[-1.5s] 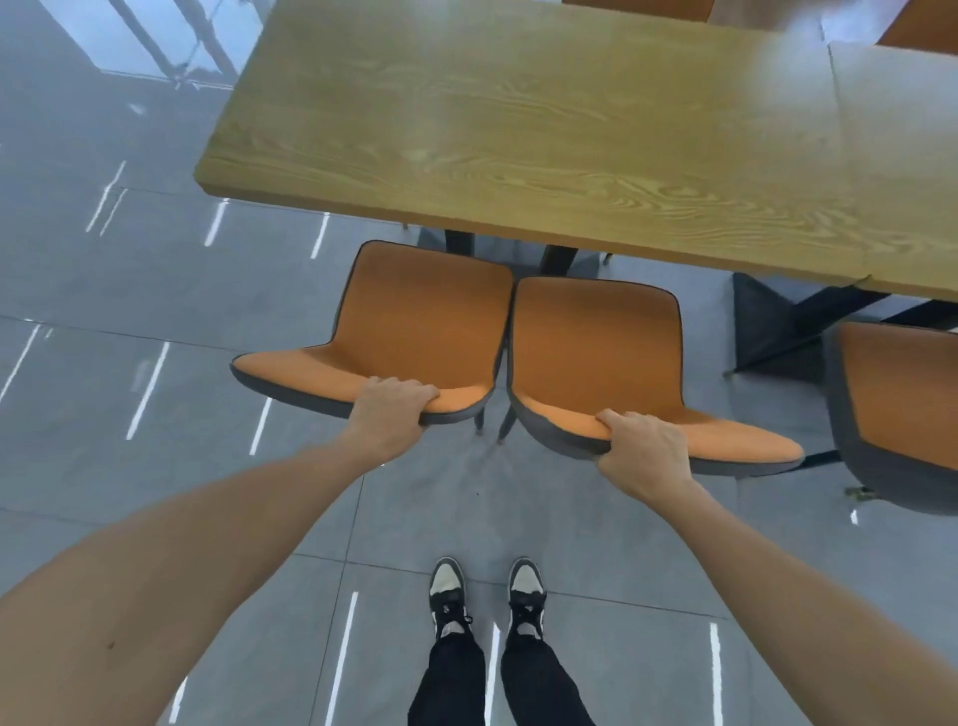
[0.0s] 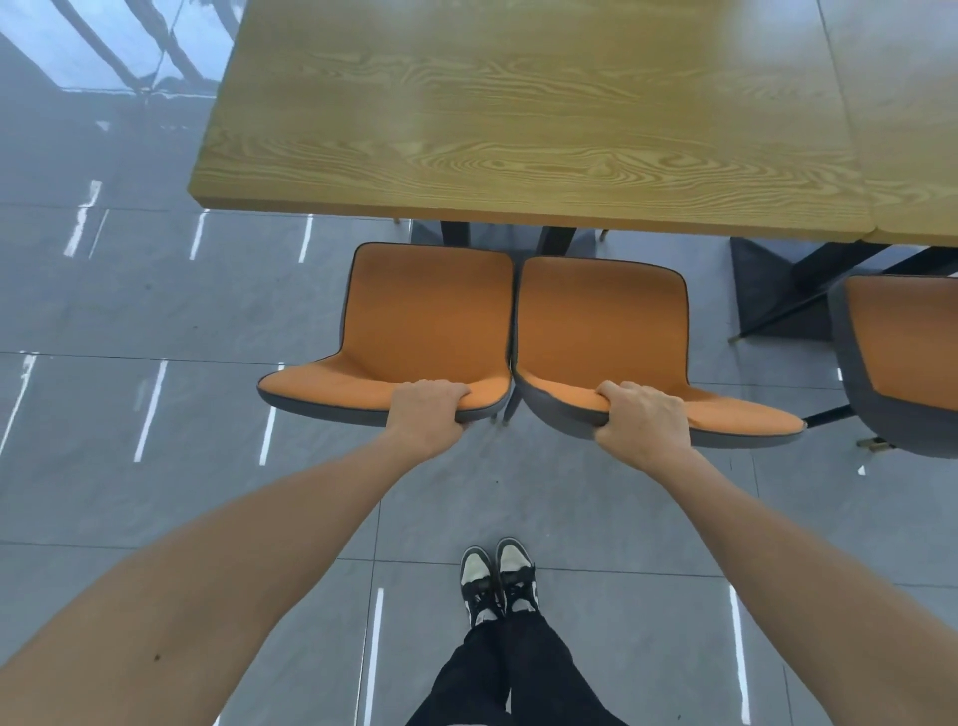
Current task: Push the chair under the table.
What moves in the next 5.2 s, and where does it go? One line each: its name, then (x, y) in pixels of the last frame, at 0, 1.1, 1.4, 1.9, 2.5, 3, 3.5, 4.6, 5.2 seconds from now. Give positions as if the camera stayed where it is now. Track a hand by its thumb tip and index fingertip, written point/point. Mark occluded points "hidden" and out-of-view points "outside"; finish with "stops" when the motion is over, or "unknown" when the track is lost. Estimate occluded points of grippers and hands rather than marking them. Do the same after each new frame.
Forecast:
orange chair with grey back: (412, 337) (411, 392) stops
orange chair with grey back: (611, 352) (639, 455) stops
orange chair with grey back: outside outside outside outside outside outside outside (609, 10) (608, 45)
left hand: (470, 413)/(467, 390) (39, 124)/(36, 97) outside outside outside outside outside outside outside
right hand: (604, 424)/(602, 407) (86, 118)/(113, 79) (87, 15)/outside outside outside outside outside outside outside

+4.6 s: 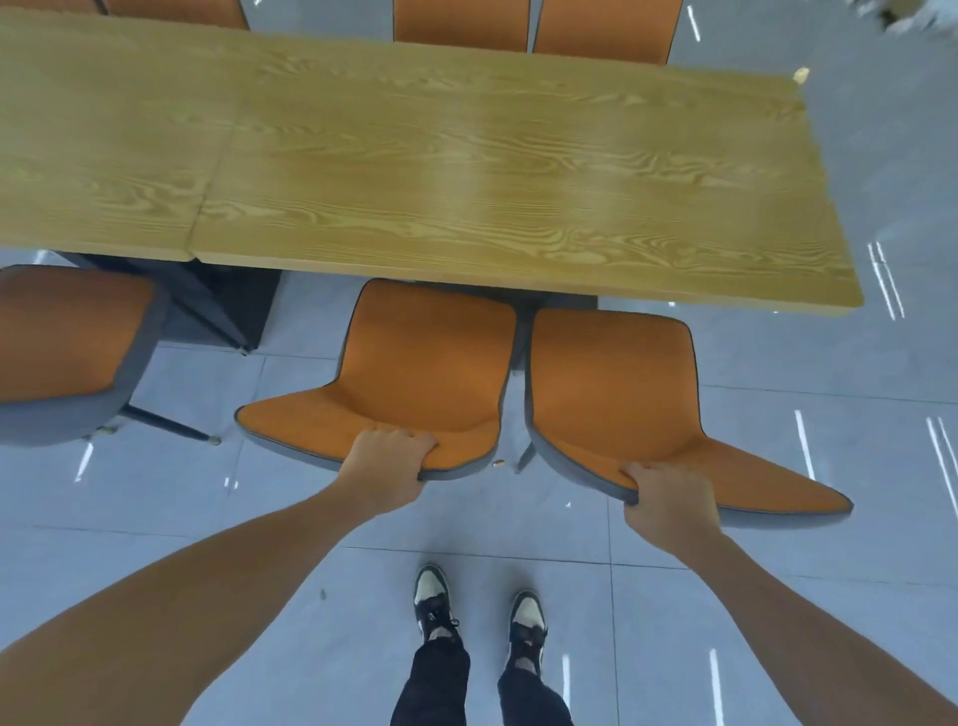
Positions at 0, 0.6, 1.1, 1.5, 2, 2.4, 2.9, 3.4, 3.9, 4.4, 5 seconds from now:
orange chair with grey back: (636, 419) (605, 419) (606, 419) (603, 416) (573, 366) (573, 366) hidden hidden hidden hidden hidden
orange chair with grey back: (67, 347) (67, 347) (67, 347) (67, 347) (67, 347) (67, 347) (67, 347) (67, 347) (67, 365) (51, 375) (50, 378)
left hand: (418, 471)/(428, 453) (413, 473)/(428, 453) (421, 474)/(431, 461) (437, 479)/(440, 453) (230, 436)/(228, 403) outside outside outside outside outside outside
right hand: (642, 509)/(634, 499) (597, 531)/(593, 516) (602, 523)/(597, 514) (586, 510)/(588, 505) (343, 418)/(365, 387) unknown

